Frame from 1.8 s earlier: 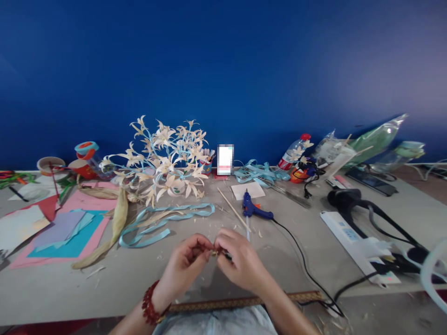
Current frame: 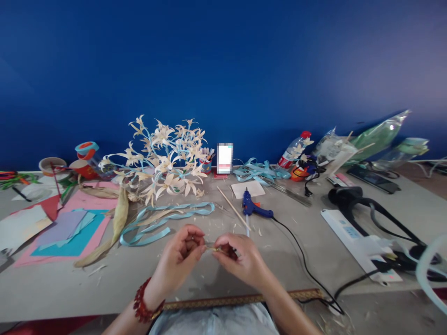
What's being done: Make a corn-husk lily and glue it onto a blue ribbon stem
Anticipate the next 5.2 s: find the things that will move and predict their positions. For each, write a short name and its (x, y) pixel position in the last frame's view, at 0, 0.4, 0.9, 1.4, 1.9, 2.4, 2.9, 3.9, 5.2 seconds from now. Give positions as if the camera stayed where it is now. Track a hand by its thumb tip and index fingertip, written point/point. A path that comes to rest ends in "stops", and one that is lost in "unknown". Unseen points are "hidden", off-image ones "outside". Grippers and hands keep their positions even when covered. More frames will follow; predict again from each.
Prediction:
left hand: (204, 245)/(202, 236) (205, 249)/(204, 240) (210, 252)/(213, 250) (208, 246)/(209, 248) (210, 247)/(208, 256) (206, 246)/(204, 256) (204, 244)/(205, 251) (207, 249)/(211, 251) (208, 255)/(214, 257)
right hand: (214, 253)/(214, 251) (215, 252)/(215, 254) (219, 253)/(220, 256) (222, 252)/(221, 255) (215, 253)/(215, 255) (215, 253)/(218, 253) (219, 249)/(215, 249) (223, 253)/(218, 252) (223, 257)/(219, 263)

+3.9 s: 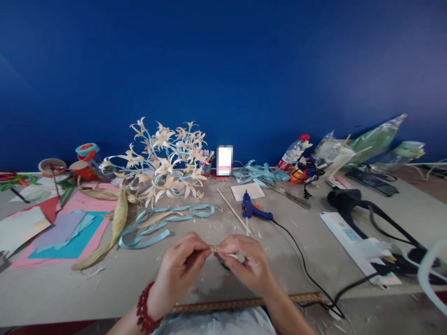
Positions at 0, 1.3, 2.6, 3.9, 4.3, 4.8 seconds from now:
right hand: (223, 255)/(218, 254) (223, 259)/(219, 266) (223, 255)/(218, 258) (223, 255)/(219, 258) (221, 255)/(221, 262) (220, 255)/(220, 256)

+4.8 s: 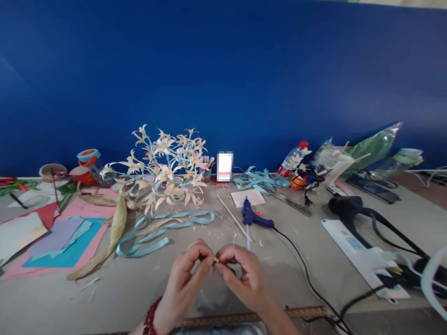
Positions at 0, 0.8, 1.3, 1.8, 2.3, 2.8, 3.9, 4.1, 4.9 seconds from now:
thin corn-husk strip: (215, 261) (217, 263) (213, 259) (215, 259) (219, 259) (219, 259) (213, 259) (197, 270) (200, 267)
left hand: (209, 258)/(212, 269) (214, 258)/(209, 271) (212, 255)/(208, 267) (211, 253)/(210, 264) (212, 256)/(217, 257) (214, 263)/(218, 264) (208, 258)/(207, 267) (203, 253)/(204, 262) (205, 249)/(205, 257)
right hand: (220, 265)/(219, 267) (223, 266)/(221, 266) (220, 263)/(216, 263) (220, 263)/(220, 261) (221, 261)/(222, 263) (222, 261)/(222, 260) (228, 262)/(226, 261) (233, 268)/(229, 261) (233, 247)/(232, 247)

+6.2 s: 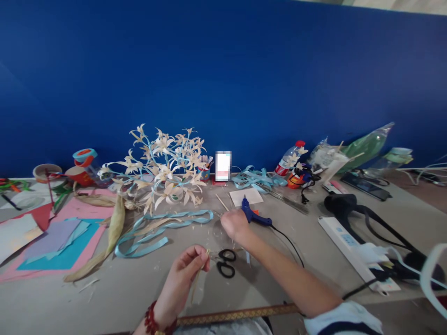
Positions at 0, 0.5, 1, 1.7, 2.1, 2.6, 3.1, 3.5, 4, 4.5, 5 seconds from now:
thin corn-husk strip: (201, 267) (200, 265) (197, 265) (196, 262) (201, 256) (202, 256) (203, 256) (202, 256) (205, 254) (209, 252) (212, 254)
left hand: (206, 251)/(206, 261) (204, 249)/(204, 258) (200, 250)/(200, 258) (199, 247)/(200, 252) (202, 248)/(202, 247) (204, 249)/(203, 241) (203, 249)/(202, 245) (202, 249)/(203, 247) (204, 249)/(205, 249) (206, 253)/(210, 253) (208, 259)/(211, 256)

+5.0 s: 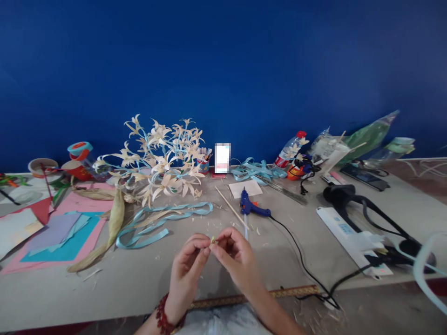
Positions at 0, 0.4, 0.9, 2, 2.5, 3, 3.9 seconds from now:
thin corn-husk strip: (212, 244) (213, 244) (218, 255) (219, 245) (220, 244) (212, 239) (211, 234)
blue hot glue gun: (250, 207) (250, 207) (250, 207) (250, 207) (250, 207) (250, 206) (259, 196)
left hand: (208, 249)/(210, 246) (214, 248)/(214, 248) (218, 258)/(218, 260) (214, 249)/(221, 250) (216, 249)/(222, 251) (210, 238)/(212, 245) (211, 233)/(213, 240)
right hand: (212, 243)/(217, 243) (215, 244)/(216, 245) (215, 259)/(219, 256) (221, 244)/(225, 249) (225, 243)/(225, 241) (255, 214)/(252, 203) (265, 203)/(262, 193)

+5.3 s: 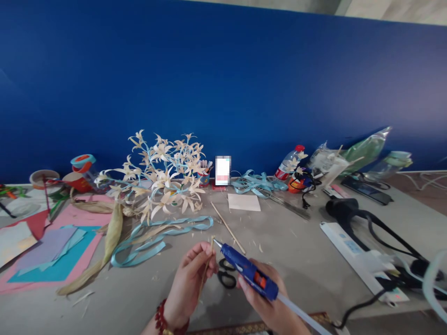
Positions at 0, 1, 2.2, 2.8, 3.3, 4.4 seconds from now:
thin corn-husk strip: (207, 262) (206, 265) (205, 264) (196, 265) (190, 256) (187, 255)
blue hot glue gun: (248, 271) (249, 275) hidden (252, 236) (251, 222) (250, 224)
left hand: (212, 248)/(211, 258) (210, 250)/(210, 260) (210, 249)/(209, 261) (202, 252)/(200, 260) (194, 245)/(193, 254) (192, 244)/(190, 250)

